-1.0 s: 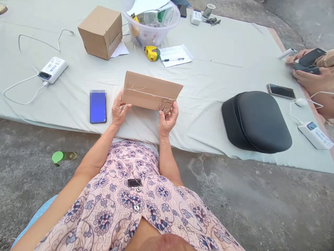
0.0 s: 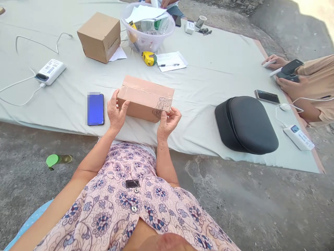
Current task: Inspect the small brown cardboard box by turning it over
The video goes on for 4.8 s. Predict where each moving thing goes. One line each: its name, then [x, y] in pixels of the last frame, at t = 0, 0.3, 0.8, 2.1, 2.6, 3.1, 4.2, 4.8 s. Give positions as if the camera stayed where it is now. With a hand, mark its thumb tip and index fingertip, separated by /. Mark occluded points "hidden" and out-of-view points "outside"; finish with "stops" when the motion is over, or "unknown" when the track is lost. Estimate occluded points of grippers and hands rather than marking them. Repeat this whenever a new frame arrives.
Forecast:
left hand: [128, 103]/[119, 90] [130, 104]/[121, 90] [140, 105]/[122, 90] [141, 106]/[121, 91] [137, 108]/[119, 90] [127, 114]/[122, 104] [143, 113]/[118, 93] [142, 111]/[119, 92]
right hand: [164, 112]/[169, 108] [165, 109]/[168, 104] [154, 105]/[168, 104] [153, 106]/[167, 104] [159, 109]/[169, 103] [157, 118]/[158, 116] [145, 110]/[167, 103] [162, 111]/[165, 106]

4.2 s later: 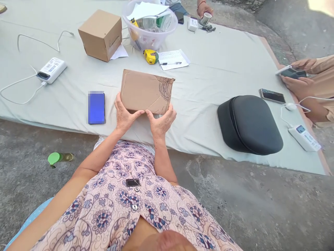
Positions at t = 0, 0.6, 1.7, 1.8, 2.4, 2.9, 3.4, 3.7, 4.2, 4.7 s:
left hand: [144, 112]/[119, 91] [143, 109]/[120, 91] [139, 108]/[118, 89] [138, 107]/[116, 88] [135, 106]/[116, 90] [139, 105]/[117, 88] [136, 102]/[118, 87] [124, 105]/[117, 99] [120, 108]/[117, 107] [119, 110]/[117, 108]
right hand: [146, 109]/[169, 102] [163, 110]/[167, 104] [171, 106]/[169, 101] [160, 109]/[164, 102] [148, 105]/[164, 104] [148, 104]/[170, 98] [155, 103]/[169, 97] [160, 109]/[160, 108] [158, 115]/[157, 114] [157, 115]/[157, 113]

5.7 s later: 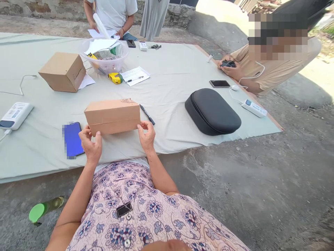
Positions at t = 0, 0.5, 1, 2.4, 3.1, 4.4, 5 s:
small brown taped cardboard box with black scribble: [113, 116] [113, 109] [115, 109] [116, 108] [115, 108] [114, 113] [115, 113]
left hand: [99, 133]/[91, 131] [114, 120]/[89, 110] [113, 114]/[91, 107] [100, 129]/[96, 128] [101, 129]/[97, 126] [119, 129]/[90, 122] [95, 128]/[91, 125]
right hand: [139, 125]/[140, 123] [120, 117]/[136, 108] [132, 109]/[135, 107] [134, 123]/[136, 122] [135, 125]/[135, 123] [121, 126]/[136, 115] [139, 121]/[140, 117]

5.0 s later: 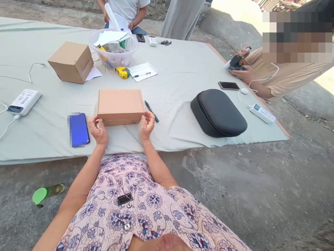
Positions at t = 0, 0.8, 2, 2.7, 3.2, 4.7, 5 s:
left hand: [100, 119]/[96, 116] [109, 121]/[98, 112] [114, 125]/[95, 112] [115, 125]/[95, 111] [111, 124]/[93, 111] [107, 117]/[96, 107] [107, 121]/[100, 116]
right hand: [144, 116]/[145, 112] [137, 117]/[142, 110] [138, 118]/[143, 113] [138, 118]/[144, 113] [137, 119]/[144, 111] [142, 111]/[143, 107] [141, 115]/[140, 116]

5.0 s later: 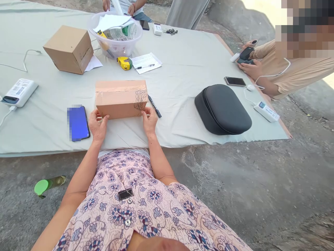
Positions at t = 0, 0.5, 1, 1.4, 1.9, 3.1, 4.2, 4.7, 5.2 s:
small brown taped cardboard box with black scribble: [121, 99] [120, 98] [119, 100] [120, 98] [118, 97] [123, 102] [132, 94] [129, 94] [128, 95]
left hand: [107, 115]/[101, 110] [103, 117]/[101, 116] [108, 118]/[98, 109] [122, 116]/[94, 101] [119, 114]/[91, 99] [108, 114]/[98, 107] [114, 123]/[112, 115] [123, 106]/[125, 99] [122, 106]/[125, 101]
right hand: [143, 110]/[142, 110] [142, 113]/[141, 114] [146, 112]/[145, 110] [127, 114]/[144, 102] [137, 112]/[146, 104] [148, 112]/[148, 110] [141, 105]/[138, 101] [128, 106]/[132, 104] [149, 103]/[144, 100]

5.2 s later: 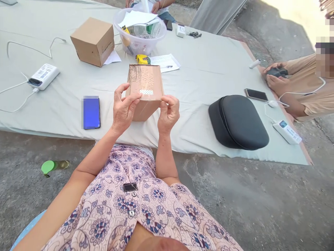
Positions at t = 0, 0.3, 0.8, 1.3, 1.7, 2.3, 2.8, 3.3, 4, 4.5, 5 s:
small brown taped cardboard box with black scribble: [145, 91] [145, 93] [154, 94] [154, 94] [151, 95] [148, 93] [147, 92] [147, 92] [147, 85] [139, 83] [136, 88]
left hand: [138, 101]/[140, 97] [129, 97]/[132, 89] [141, 111]/[140, 93] [141, 111]/[141, 94] [138, 105]/[135, 88] [131, 99]/[130, 81] [129, 109]/[127, 92] [126, 116]/[126, 103] [139, 116]/[124, 100] [134, 114]/[122, 98] [132, 113]/[131, 114]
right hand: [164, 102]/[160, 98] [154, 108]/[150, 103] [144, 111]/[142, 101] [164, 98]/[179, 86] [168, 100]/[172, 93] [162, 107]/[164, 98] [150, 117]/[155, 116] [148, 121]/[152, 121] [140, 114]/[154, 107] [148, 114]/[152, 107] [156, 113]/[155, 108]

